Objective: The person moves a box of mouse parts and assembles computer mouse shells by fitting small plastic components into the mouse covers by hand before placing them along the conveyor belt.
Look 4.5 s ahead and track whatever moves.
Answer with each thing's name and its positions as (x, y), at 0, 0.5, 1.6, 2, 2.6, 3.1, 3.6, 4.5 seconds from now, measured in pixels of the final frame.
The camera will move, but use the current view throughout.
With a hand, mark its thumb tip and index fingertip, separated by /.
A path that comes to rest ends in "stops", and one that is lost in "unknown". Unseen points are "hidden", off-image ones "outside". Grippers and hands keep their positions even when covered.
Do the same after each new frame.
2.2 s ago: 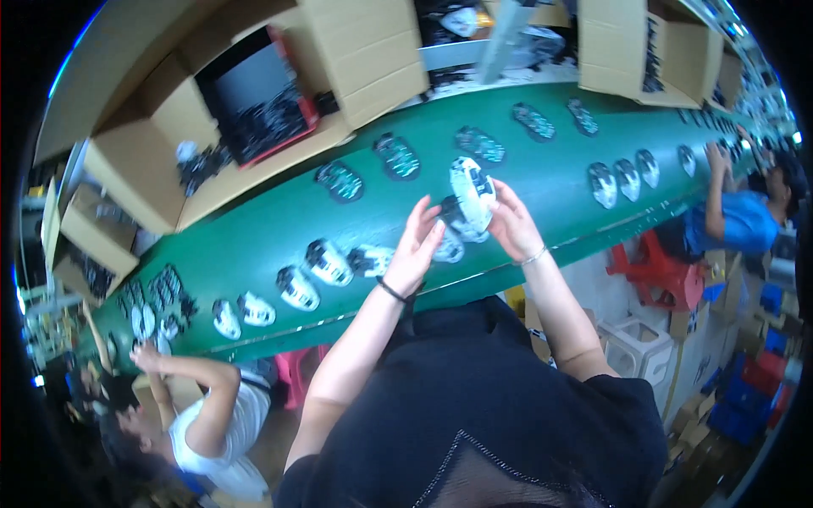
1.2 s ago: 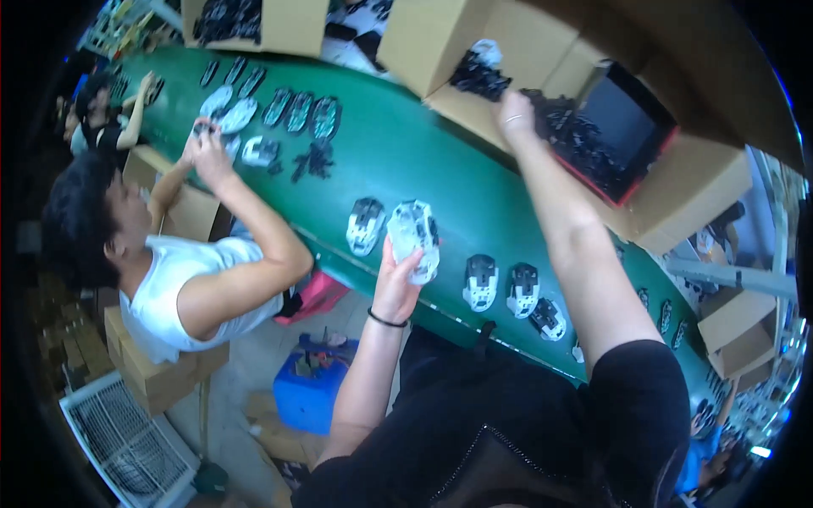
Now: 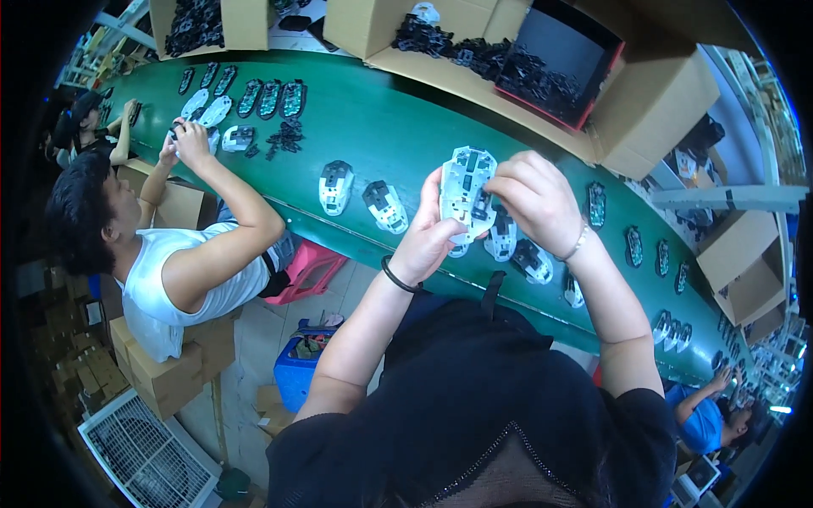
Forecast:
white and black mouse shell: (466, 193) (510, 242) (541, 236) (541, 230) (530, 226) (529, 227) (537, 218) (586, 252)
small black plastic component: (484, 194) (500, 223) (518, 217) (520, 212) (509, 210) (507, 213) (505, 208) hidden
left hand: (465, 224)/(454, 165) (492, 237)/(487, 192) (506, 235)/(503, 191) (506, 230)/(501, 185) (499, 232)/(495, 188) (497, 231)/(496, 189) (495, 225)/(497, 184) (524, 225)/(539, 217)
right hand: (507, 198)/(498, 184) (515, 225)/(511, 212) (529, 221)/(535, 219) (532, 218)/(538, 218) (525, 224)/(534, 213) (525, 230)/(544, 206) (509, 222)/(521, 199) (557, 220)/(551, 194)

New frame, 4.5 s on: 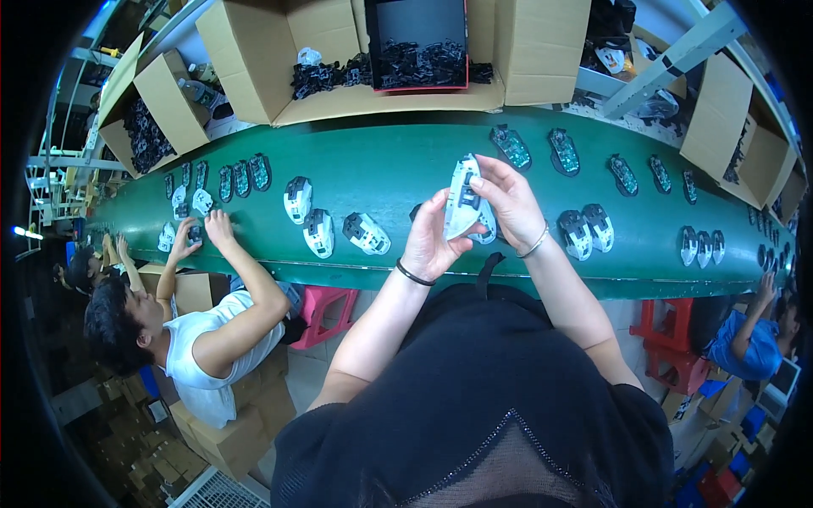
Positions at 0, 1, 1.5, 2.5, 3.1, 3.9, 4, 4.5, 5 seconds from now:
white and black mouse shell: (462, 198) (567, 213) (674, 228) (682, 236) stops
white and black mouse shell: (598, 230) (598, 230) (598, 230) (552, 217) (518, 193) (498, 198) (496, 200) (488, 207) (462, 206)
left hand: (444, 199)/(465, 186) (519, 191)/(538, 199) (547, 251)/(551, 215) (566, 225)/(561, 198) (522, 215)/(517, 171) (497, 202)/(481, 175) (498, 206)/(480, 178) (496, 211)/(474, 185) (468, 207)/(459, 188)
right hand: (476, 181)/(469, 159) (554, 223)/(572, 178) (668, 236)/(676, 219) (579, 234)/(584, 202) (525, 215)/(549, 174) (516, 186)/(502, 180) (512, 186)/(498, 183) (508, 194)/(497, 189) (523, 214)/(532, 195)

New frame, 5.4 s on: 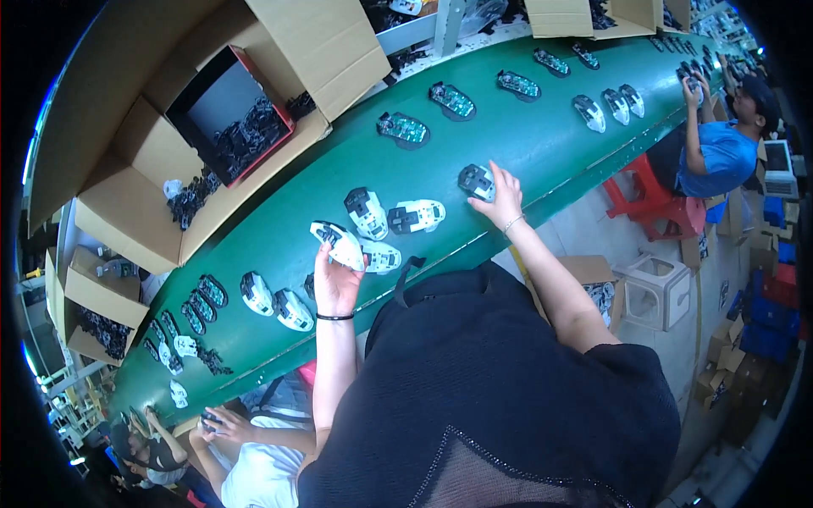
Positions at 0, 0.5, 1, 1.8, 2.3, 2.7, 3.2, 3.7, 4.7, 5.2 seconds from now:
white and black mouse shell: (338, 244) (334, 254) (328, 259) (310, 280) (293, 292) (286, 291) (265, 313) (244, 343) (248, 284) (266, 273)
white and black mouse shell: (478, 183) (452, 183) (459, 178) (480, 176) stops
white and black mouse shell: (366, 212) (366, 212) (366, 212) (366, 212) (331, 244) (316, 249) hidden hidden hidden hidden
left hand: (323, 245)/(337, 236) (320, 256)/(333, 244) (314, 262)/(327, 249) (299, 281)/(310, 270) (286, 294)/(302, 266) (278, 295)/(299, 260) (267, 315)/(271, 296) (249, 344)/(249, 324) (274, 287)/(254, 257) (305, 269)/(272, 244)
right hand: (475, 201)/(494, 163) (453, 195)/(454, 165) (454, 192)/(465, 161) (379, 223)/(386, 178) (345, 256)/(317, 221) (331, 261)/(303, 233) (323, 221)/(309, 204) (203, 200)/(206, 197) (268, 261)/(266, 257) (290, 256)/(284, 250)

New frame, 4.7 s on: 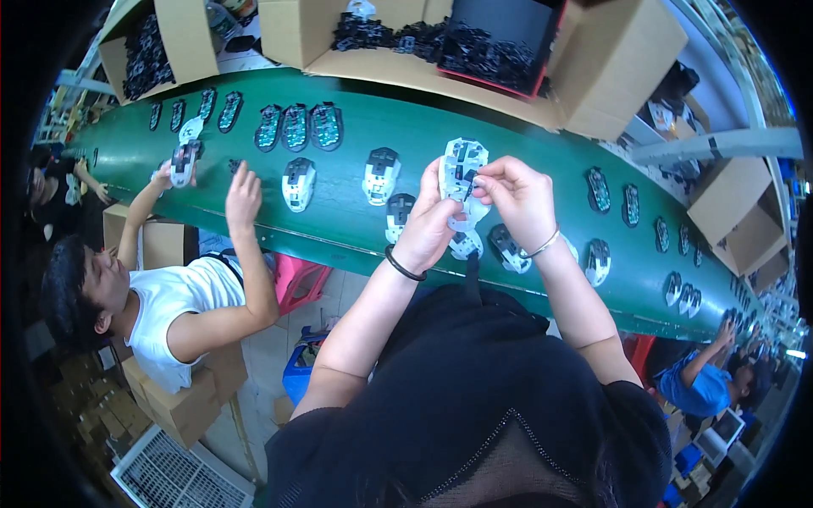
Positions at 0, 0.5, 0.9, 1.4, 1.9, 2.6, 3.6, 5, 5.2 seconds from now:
white and black mouse shell: (464, 182) (508, 198) (499, 199) (517, 201) (655, 267) (664, 287) stops
white and black mouse shell: (597, 262) (597, 262) (597, 262) (597, 262) (597, 262) (588, 245) (449, 201) (410, 176) (433, 195)
small black plastic component: (471, 182) (499, 195) (493, 196) (509, 198) hidden hidden hidden hidden hidden
small black plastic component: hidden hidden hidden hidden hidden hidden hidden (418, 171) (438, 187)
left hand: (458, 203)/(451, 155) (499, 218)/(492, 170) (488, 214)/(484, 173) (502, 219)/(503, 177) (499, 254)/(512, 219) (542, 242)/(539, 218) (449, 201)/(448, 179) (422, 201)/(409, 152) (441, 208)/(430, 167)
right hand: (480, 179)/(481, 175) (511, 201)/(515, 193) (508, 204)/(508, 189) (513, 216)/(528, 184) (648, 273)/(659, 265) (594, 262)/(602, 230) (467, 184)/(456, 171) (425, 175)/(434, 162) (448, 195)/(450, 178)

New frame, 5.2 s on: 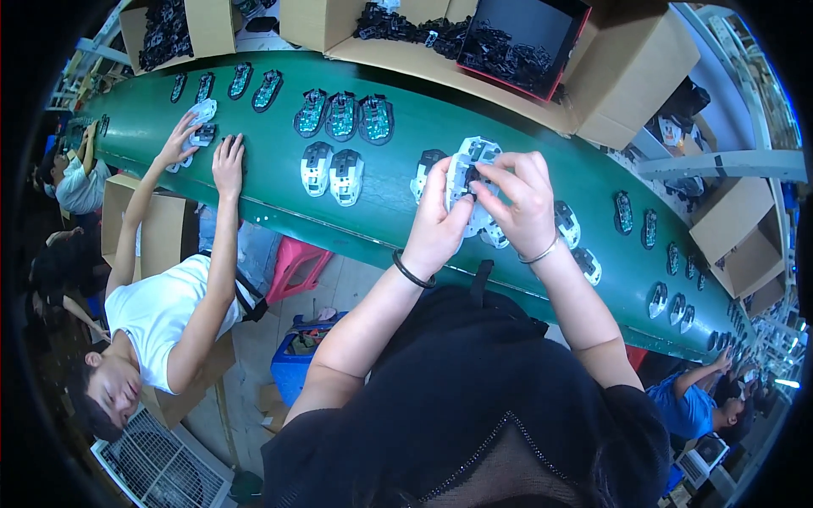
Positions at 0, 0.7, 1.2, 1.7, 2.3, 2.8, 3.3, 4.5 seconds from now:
white and black mouse shell: (473, 184) (573, 202) (660, 293) (661, 306) stops
white and black mouse shell: (586, 265) (586, 265) (586, 265) (588, 260) (494, 222) (405, 169) (330, 145) (462, 192)
small black plastic component: (471, 179) (529, 192) hidden hidden hidden hidden hidden hidden
left hand: (470, 201)/(463, 161) (516, 210)/(518, 171) (481, 226)/(484, 191) (485, 225)/(482, 191) (463, 189)/(504, 198) (368, 159)/(426, 155) (338, 152)/(323, 139) (467, 203)/(449, 160)
right hand: (479, 188)/(485, 172) (529, 209)/(544, 181) (643, 295)/(655, 287) (576, 275)/(593, 248) (502, 169)/(506, 142) (466, 113)/(469, 118) (406, 33)/(410, 33) (502, 195)/(495, 180)

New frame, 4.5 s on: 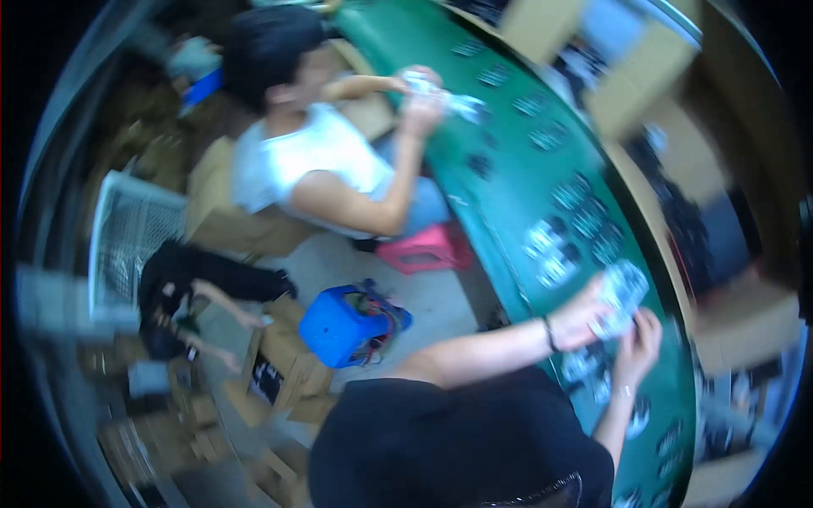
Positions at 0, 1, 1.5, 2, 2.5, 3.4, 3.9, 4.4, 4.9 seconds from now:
white and black mouse shell: (619, 298) (633, 362) (631, 359) (637, 358) (642, 358) (636, 490) stops
white and black mouse shell: (639, 390) (639, 390) (639, 390) (639, 390) (639, 390) (639, 390) (645, 415) (661, 415) (660, 395)
white and black mouse shell: hidden hidden hidden hidden hidden (607, 319) (585, 302) (587, 306) (594, 318)
white and black mouse shell: (577, 322) (577, 322) (577, 322) (577, 322) (577, 322) (577, 322) (600, 350) stops
left hand: (612, 308)/(622, 271) (613, 373)/(639, 333) (614, 374)/(637, 336) (618, 366)/(641, 335) (625, 364)/(648, 336) (579, 373)/(612, 342) (577, 347)/(598, 315) (579, 356)/(603, 331) (650, 373)/(659, 358)
right hand: (630, 324)/(635, 309) (639, 370)/(645, 367) (632, 369)/(639, 369) (636, 366)/(647, 359) (632, 366)/(650, 354) (603, 448)/(644, 443) (622, 411)/(650, 412) (646, 409)/(664, 406) (644, 396)/(664, 383)

